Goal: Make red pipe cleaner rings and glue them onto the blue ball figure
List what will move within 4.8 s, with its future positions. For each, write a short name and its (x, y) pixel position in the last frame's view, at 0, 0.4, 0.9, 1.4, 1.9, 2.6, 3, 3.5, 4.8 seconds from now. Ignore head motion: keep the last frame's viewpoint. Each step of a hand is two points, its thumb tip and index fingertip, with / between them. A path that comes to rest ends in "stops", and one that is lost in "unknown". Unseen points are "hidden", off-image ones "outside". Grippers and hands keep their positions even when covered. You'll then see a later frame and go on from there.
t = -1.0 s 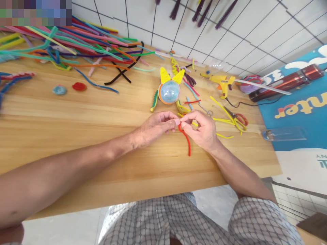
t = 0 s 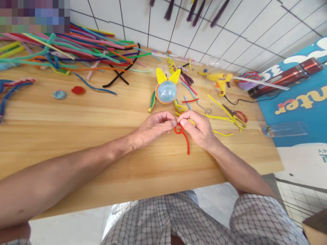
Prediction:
red pipe cleaner ring: (178, 128) (178, 128) (177, 129) (179, 128) (177, 124) (178, 121) (177, 122) (181, 119) (178, 117)
left hand: (179, 126)/(174, 126) (178, 125)/(173, 126) (178, 126)/(175, 128) (178, 125)/(175, 128) (179, 121)/(172, 124) (177, 121)/(174, 123) (179, 121)/(172, 124) (174, 118)/(172, 125) (177, 119)/(170, 123)
right hand: (180, 120)/(177, 124) (177, 119)/(177, 123) (176, 125)/(179, 125) (178, 122)/(178, 122) (177, 122)/(179, 119) (176, 121)/(180, 118) (176, 123)/(177, 118) (175, 121)/(178, 115) (180, 115)/(180, 111)

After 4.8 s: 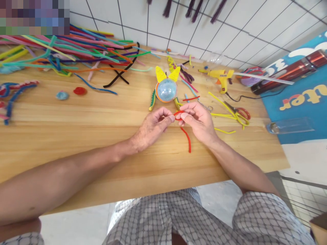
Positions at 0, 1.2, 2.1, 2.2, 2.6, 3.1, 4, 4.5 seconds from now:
red pipe cleaner ring: (179, 115) (166, 113) (174, 118) (174, 121) (175, 124) (174, 124) (173, 123) (175, 121)
left hand: (178, 117)/(171, 121) (172, 116)/(161, 118) (181, 116)/(169, 125) (180, 119)/(169, 126) (181, 122)/(171, 125) (180, 121)/(169, 123) (177, 118)/(169, 122) (184, 125)/(173, 127)
right hand: (180, 113)/(180, 109) (187, 109)/(185, 111) (178, 119)/(175, 118) (177, 121)/(174, 123) (175, 121)/(172, 121) (175, 120)/(170, 121) (174, 119)/(171, 120) (173, 123)/(177, 125)

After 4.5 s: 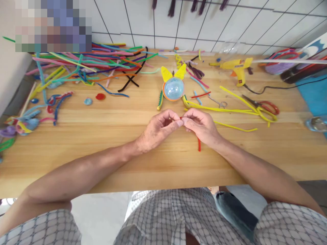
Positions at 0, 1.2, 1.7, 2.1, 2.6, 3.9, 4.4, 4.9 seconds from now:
left hand: (188, 122)/(179, 124) (179, 112)/(169, 129) (172, 113)/(175, 115) (178, 112)/(173, 120) (179, 117)/(173, 120) (182, 121)/(178, 124) stops
right hand: (178, 121)/(184, 123) (177, 125)/(185, 125) (188, 113)/(185, 111) (182, 118)/(183, 119) (184, 116)/(184, 112) (182, 116)/(183, 116) (183, 115)/(183, 114) (179, 121)/(178, 115)

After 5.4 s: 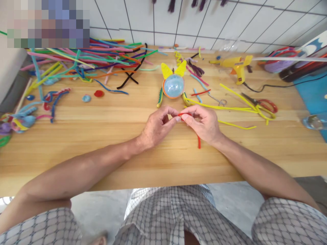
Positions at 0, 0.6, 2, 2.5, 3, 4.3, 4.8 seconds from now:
left hand: (183, 118)/(177, 118) (180, 112)/(174, 120) (183, 111)/(175, 117) (183, 112)/(177, 117) (182, 111)/(180, 117) (180, 110)/(178, 119) (182, 111)/(178, 118)
right hand: (180, 116)/(181, 116) (184, 112)/(183, 109) (181, 117)/(181, 108) (182, 116)/(180, 109) stops

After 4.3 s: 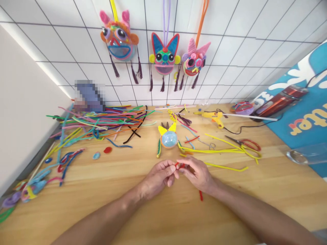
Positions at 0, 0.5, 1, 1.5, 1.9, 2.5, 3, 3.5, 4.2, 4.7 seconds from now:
red pipe cleaner ring: (181, 166) (181, 165) (178, 162) (177, 163) (177, 163) (173, 163) (176, 167) (174, 170) (177, 169) (176, 165)
left hand: (176, 167)/(176, 170) (178, 167)/(176, 169) (180, 167)/(175, 165) (183, 171)/(174, 166) (184, 170)/(174, 166) (175, 165)/(169, 170) (176, 170)/(172, 176) (179, 173)/(173, 176) (177, 173)/(174, 177) (178, 169)/(172, 176)
right hand: (178, 169)/(175, 162) (179, 167)/(175, 161) (176, 162)/(170, 157) (173, 161)/(168, 157) (176, 162)/(169, 158) (187, 152)/(183, 149) (175, 164)/(180, 167) (176, 169)/(181, 173) (177, 168)/(180, 169) (176, 170)/(173, 161)

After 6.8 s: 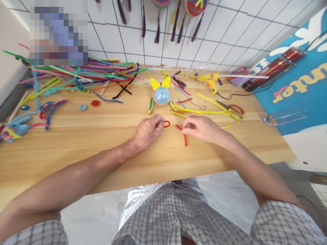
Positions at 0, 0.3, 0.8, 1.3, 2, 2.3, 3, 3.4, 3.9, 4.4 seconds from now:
short red pipe cleaner: (184, 133) (183, 128) (161, 117) (167, 112) (168, 116) (167, 115) (160, 118) (166, 119) (168, 118) (169, 119)
left hand: (162, 125)/(164, 125) (162, 117)/(161, 119) (165, 113)/(161, 119) (170, 119)/(167, 125) (168, 117)/(169, 124) (167, 116)/(166, 120) (166, 114)/(164, 120) (172, 121)/(169, 124) stops
right hand: (182, 130)/(184, 130) (182, 127)/(185, 130) (169, 117)/(170, 116) (176, 115)/(178, 116) (175, 117)/(177, 116) (174, 118)/(177, 118) (171, 125)/(169, 123) (167, 126)/(173, 132) (169, 125)/(172, 129) (169, 126)/(172, 131)

